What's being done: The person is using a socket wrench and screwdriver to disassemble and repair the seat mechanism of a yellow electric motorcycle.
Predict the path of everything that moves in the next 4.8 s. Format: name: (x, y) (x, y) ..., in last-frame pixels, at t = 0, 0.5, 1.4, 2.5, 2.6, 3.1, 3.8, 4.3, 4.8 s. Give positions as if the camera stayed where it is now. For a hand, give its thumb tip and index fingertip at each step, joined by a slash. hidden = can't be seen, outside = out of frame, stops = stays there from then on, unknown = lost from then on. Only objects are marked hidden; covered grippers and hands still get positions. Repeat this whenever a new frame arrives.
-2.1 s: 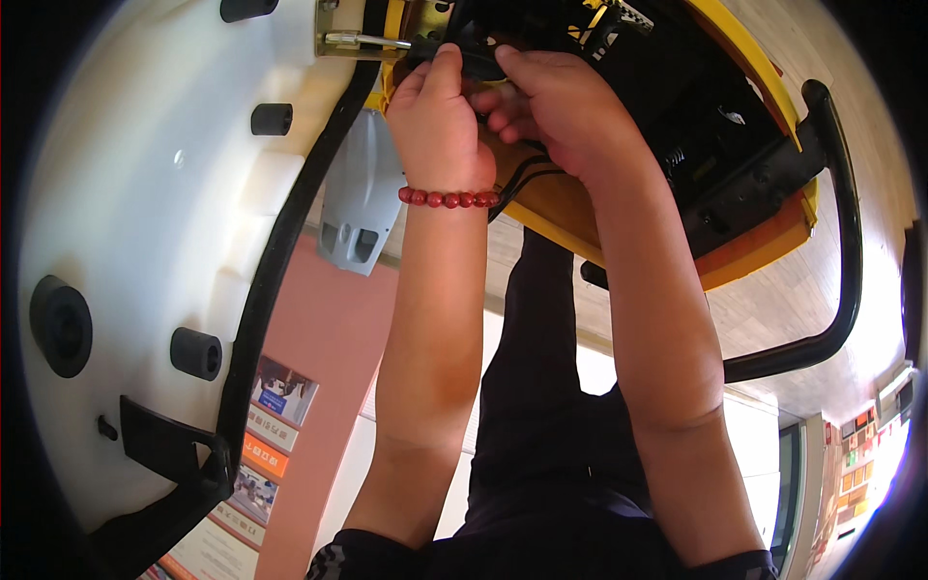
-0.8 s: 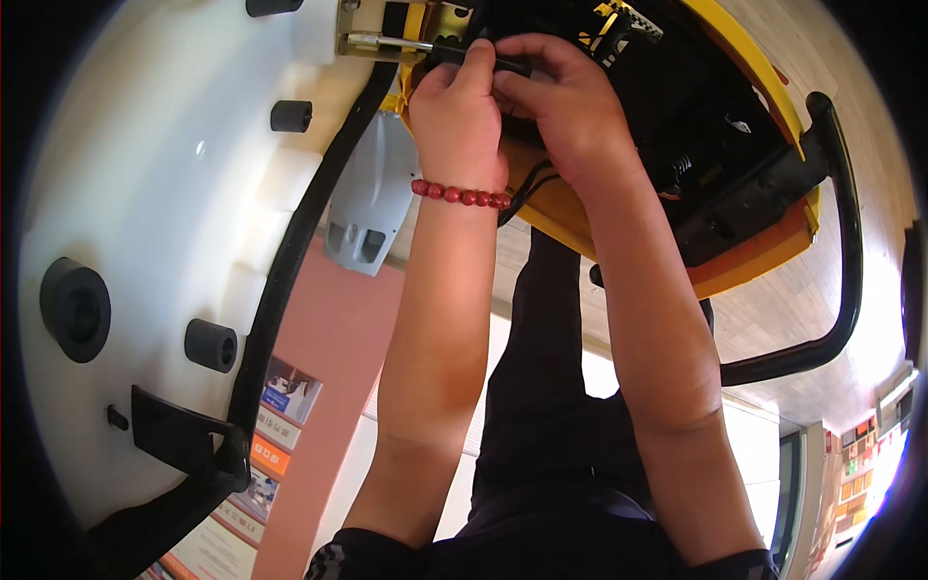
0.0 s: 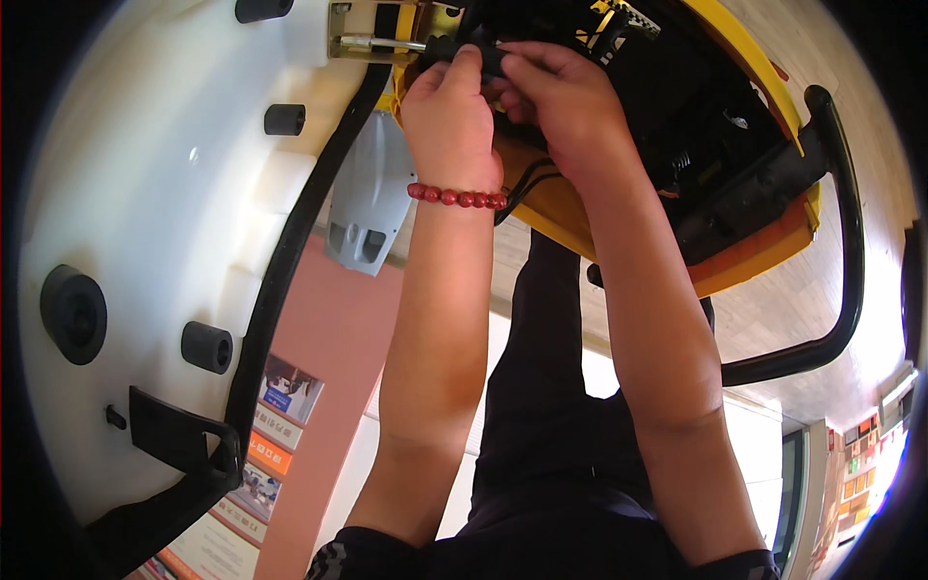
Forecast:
socket wrench with black handle: (431, 48) (429, 46) (429, 48) (438, 59) (438, 62) (449, 140) (426, 229) stops
small metal hinge nut: hidden hidden hidden (342, 42) (342, 42) (344, 42) hidden hidden (369, 36)
left hand: (468, 47)/(480, 62) (478, 47)/(485, 57) (477, 53)/(491, 58) (471, 68)/(492, 67) (472, 73)/(493, 72) (475, 173)/(499, 160) (450, 264)/(467, 242) stops
right hand: (504, 58)/(498, 59) (500, 59)/(500, 50) (503, 55)/(499, 47) (505, 62)/(496, 58) (503, 54)/(497, 57) (372, 36)/(384, 40) (363, 36)/(375, 44) (364, 35)/(376, 43) (371, 46)/(382, 42)

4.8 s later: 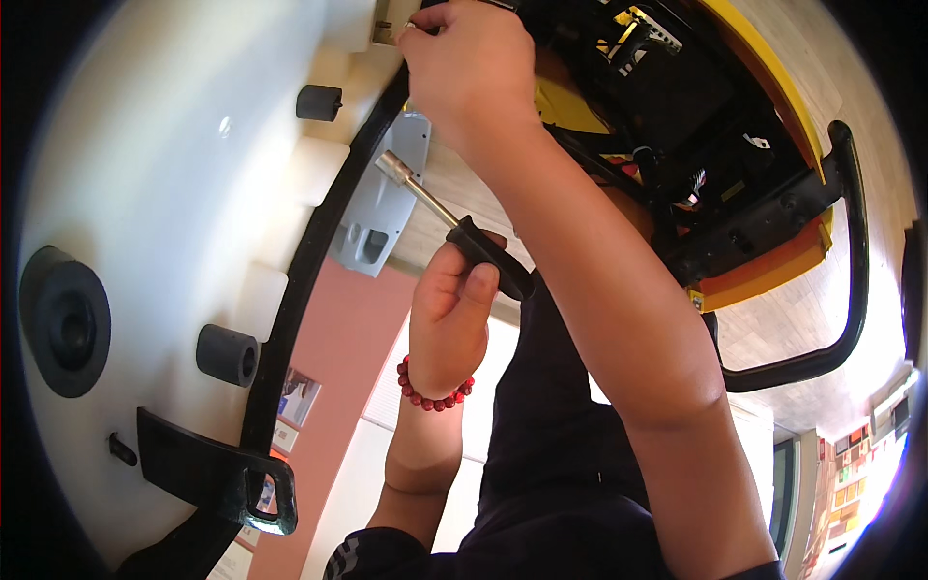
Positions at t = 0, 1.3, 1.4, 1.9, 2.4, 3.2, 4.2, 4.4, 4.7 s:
socket wrench with black handle: (458, 228) (569, 385) (562, 380) (482, 367) (550, 269) (568, 267) (538, 338) (562, 346) (620, 320)
small metal hinge nut: (409, 26) (581, 389) (573, 390) hidden hidden hidden (471, 149) stops
left hand: (482, 266)/(498, 241) (575, 407)/(573, 383) (571, 406)/(568, 380) (495, 384)/(487, 364) (485, 240)/(484, 233) (474, 132)/(469, 133) (521, 326)/(530, 314) (526, 341)/(539, 323) (581, 294)/(602, 276)
right hand: (419, 34)/(426, 32) (591, 423)/(589, 417) (584, 420)/(581, 414) (478, 373)/(474, 362) (550, 265)/(541, 267) (564, 268)/(562, 276) (540, 346)/(533, 335) (577, 362)/(570, 339) (637, 334)/(607, 322)

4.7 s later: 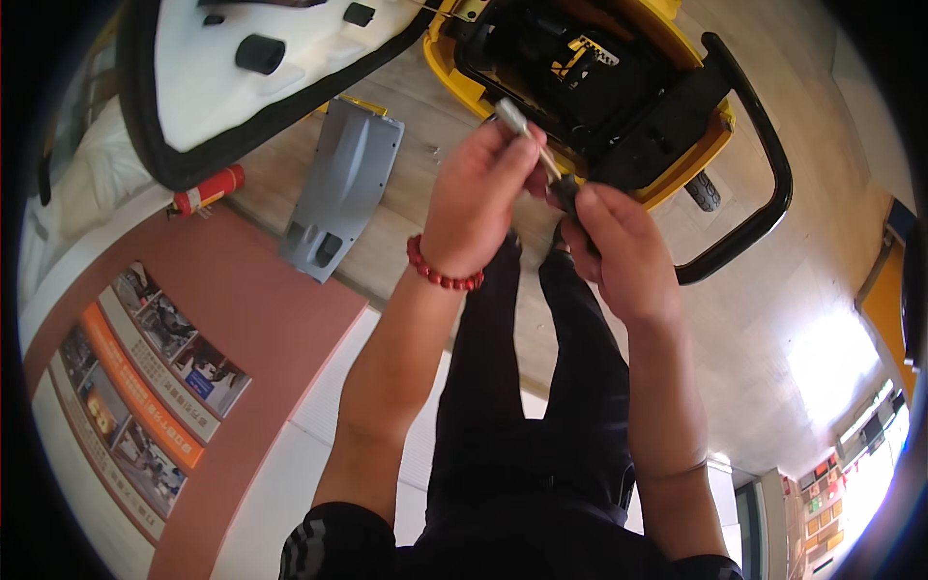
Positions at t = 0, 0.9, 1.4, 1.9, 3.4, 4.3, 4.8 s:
socket wrench with black handle: (560, 181) (468, 8) (462, 4) (470, 6) (472, 1) (470, 1) (465, 5)
left hand: (522, 143)/(539, 138) (460, 2)/(460, 10) outside/(459, 15) (491, 7)/(485, 28) (493, 6)/(490, 19) (487, 7)/(485, 20) (486, 11)/(481, 26)
right hand: (577, 193)/(549, 201) (505, 20)/(504, 34) (502, 11)/(492, 22) (507, 16)/(494, 27) (516, 12)/(504, 18) (505, 15)/(503, 19) (502, 13)/(493, 21)

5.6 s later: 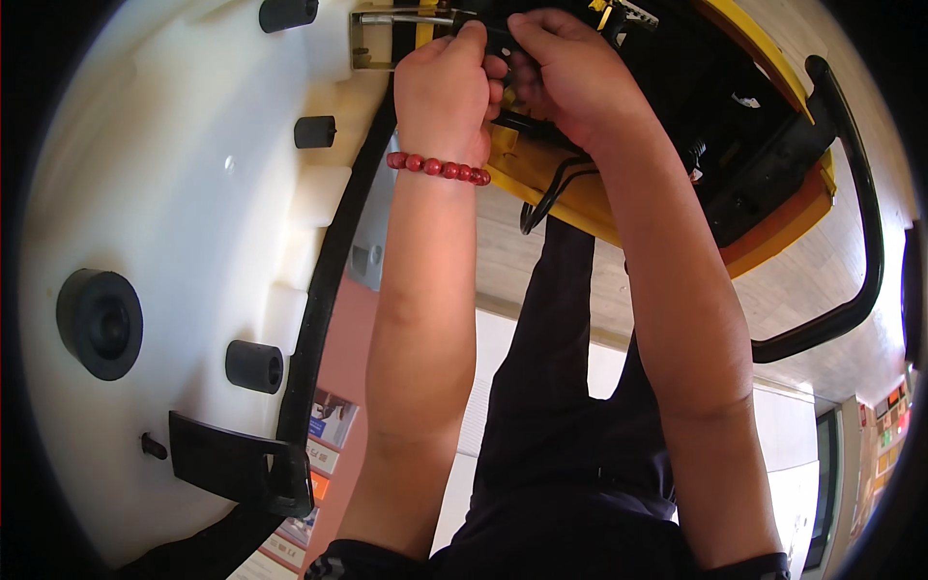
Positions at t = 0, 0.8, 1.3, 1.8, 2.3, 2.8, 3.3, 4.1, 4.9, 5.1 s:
socket wrench with black handle: (452, 22) (454, 25) (461, 14) (452, 23) (456, 18) (457, 26) (454, 30) (474, 47) (594, 336) (621, 383)
small metal hinge nut: hidden hidden hidden hidden hidden hidden hidden (375, 36) (488, 336) (557, 388)
left hand: (479, 24)/(488, 53) (482, 21)/(485, 47) (487, 18)/(490, 41) (476, 27)/(480, 45) (478, 27)/(492, 46) (409, 50)/(403, 45) (407, 61)/(369, 31) (398, 46)/(382, 40) (488, 332)/(499, 306) (557, 397)/(560, 372)
right hand: (511, 22)/(503, 32) (504, 23)/(496, 28) (516, 12)/(506, 21) (516, 17)/(501, 34) (508, 15)/(498, 34) (506, 24)/(492, 29) (492, 29)/(493, 17) (507, 53)/(508, 45) (638, 343)/(625, 312) (638, 399)/(625, 376)

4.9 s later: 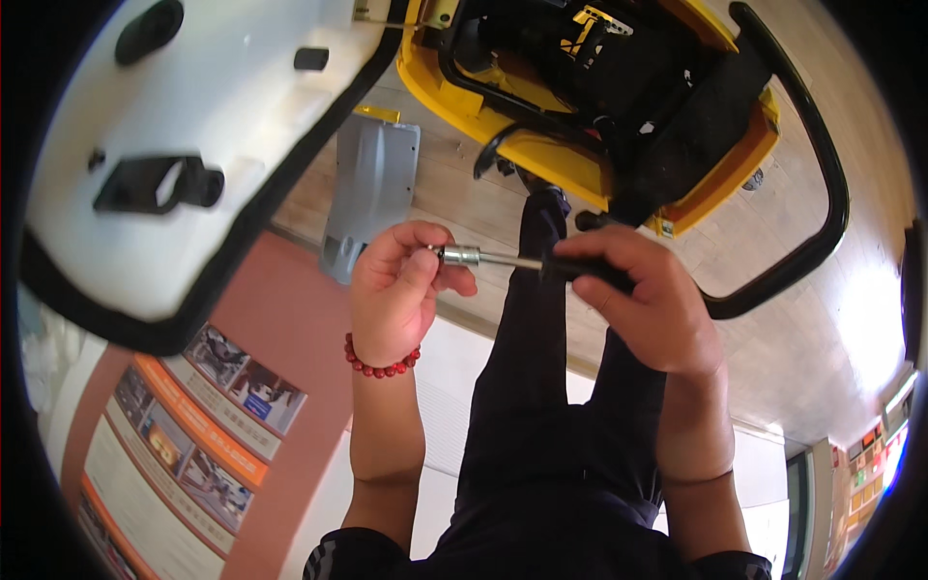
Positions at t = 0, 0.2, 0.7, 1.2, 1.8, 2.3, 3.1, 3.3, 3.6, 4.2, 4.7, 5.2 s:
socket wrench with black handle: (544, 265) (577, 344) (618, 345) (607, 321) (607, 307) (595, 311) (629, 252) (605, 140) (504, 49) (531, 54) outside (321, 59)
black seat with white underside: (181, 116) (181, 116) (181, 116) hidden hidden hidden (246, 77) (226, 71) (204, 76) (192, 93) (210, 40) (218, 181)
small metal hinge nut: (434, 251) (503, 328) (497, 290) hidden hidden hidden hidden hidden hidden hidden hidden hidden
left hand: (434, 245)/(448, 222) (503, 335)/(509, 313) (492, 291)/(500, 283) (456, 190)/(453, 188) (467, 147)/(465, 147) (486, 187)/(483, 186) (288, 195)/(249, 178) (247, 180)/(215, 157) (224, 183)/(196, 157) (224, 207)/(202, 177) (189, 165)/(175, 146) (201, 288)/(170, 278)
right hand: (591, 276)/(576, 241) (596, 364)/(581, 337) (627, 356)/(622, 342) (619, 326)/(611, 316) (613, 313)/(606, 303) (600, 317)/(595, 307) (579, 260)/(572, 245) (550, 135)/(533, 130) (475, 45)/(470, 40) (482, 40)/(477, 34) outside (247, 93)/(253, 77)

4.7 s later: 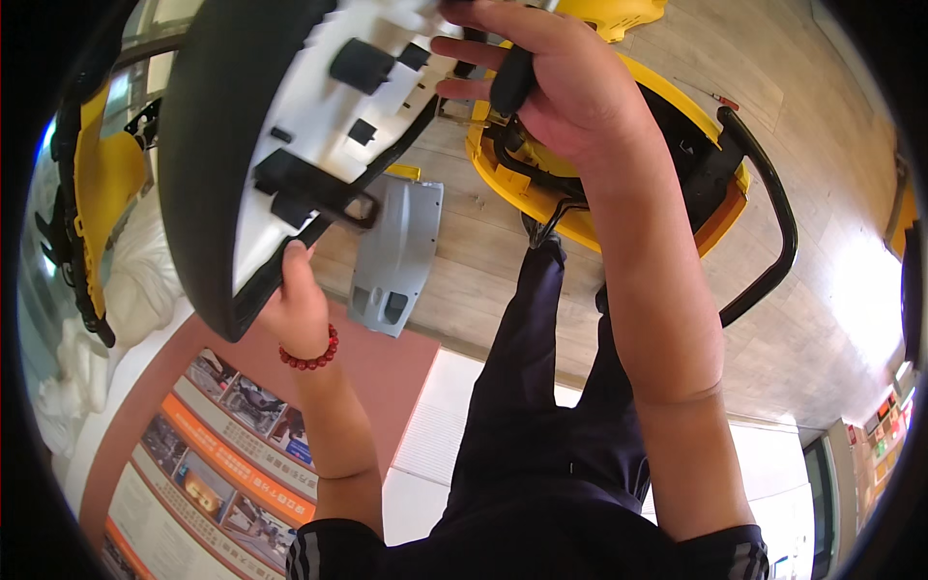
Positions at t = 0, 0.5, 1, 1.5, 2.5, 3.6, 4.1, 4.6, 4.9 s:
socket wrench with black handle: (519, 61) (444, 179) (436, 352) (587, 337) (654, 325) (625, 342) stops
black seat with white underside: (312, 130) (295, 252) (353, 271) (381, 290) (401, 370) (438, 307) (416, 308) (414, 302) (429, 291)
left hand: (287, 244)/(265, 224) (284, 350)/(248, 341) (329, 355)/(295, 334) (371, 357)/(362, 342) (419, 420)/(408, 400) (437, 345)/(434, 337) (425, 346)/(418, 337) (425, 345)/(405, 332) (427, 329)/(410, 317)
right hand: (478, 4)/(440, 5) (388, 204)/(366, 177) (430, 362)/(418, 359) (594, 341)/(585, 338) (660, 330)/(655, 322) (627, 344)/(627, 339) stops

